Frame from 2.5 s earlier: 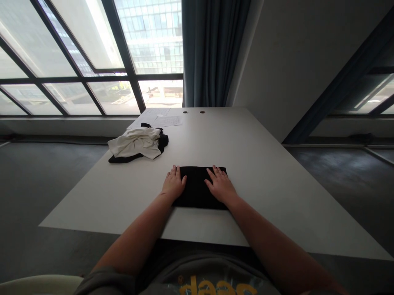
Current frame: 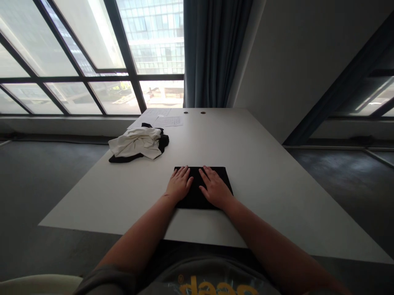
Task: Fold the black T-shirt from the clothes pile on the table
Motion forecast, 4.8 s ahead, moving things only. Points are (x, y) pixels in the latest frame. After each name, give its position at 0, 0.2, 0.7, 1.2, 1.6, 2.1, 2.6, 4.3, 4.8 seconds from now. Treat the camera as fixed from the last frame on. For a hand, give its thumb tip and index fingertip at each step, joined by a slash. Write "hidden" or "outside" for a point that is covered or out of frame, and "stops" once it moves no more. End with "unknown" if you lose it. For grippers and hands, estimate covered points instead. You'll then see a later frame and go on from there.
folded black T-shirt: (201, 188) (201, 188) (201, 188) (201, 188) (201, 188) (201, 188) (203, 188) (264, 143) (263, 141)
left hand: (191, 178)/(191, 169) (186, 177)/(185, 168) (184, 176)/(184, 167) (184, 176)/(183, 167) (184, 176)/(183, 167) (183, 177)/(183, 167) (183, 178)/(183, 167) (187, 182)/(185, 171) (187, 183)/(185, 172)
right hand: (201, 185)/(199, 170) (201, 184)/(202, 172) (211, 179)/(217, 167) (216, 177)/(219, 167) (218, 176)/(217, 167) (227, 173)/(227, 165) (224, 179)/(217, 173) (274, 154)/(279, 151) (261, 156)/(263, 152)

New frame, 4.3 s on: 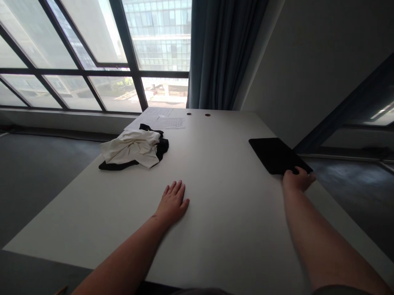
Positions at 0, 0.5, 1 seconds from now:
folded black T-shirt: (278, 156) (277, 154) (271, 142)
right hand: (290, 171)/(295, 167) (274, 171)/(276, 166) (266, 156)/(270, 154)

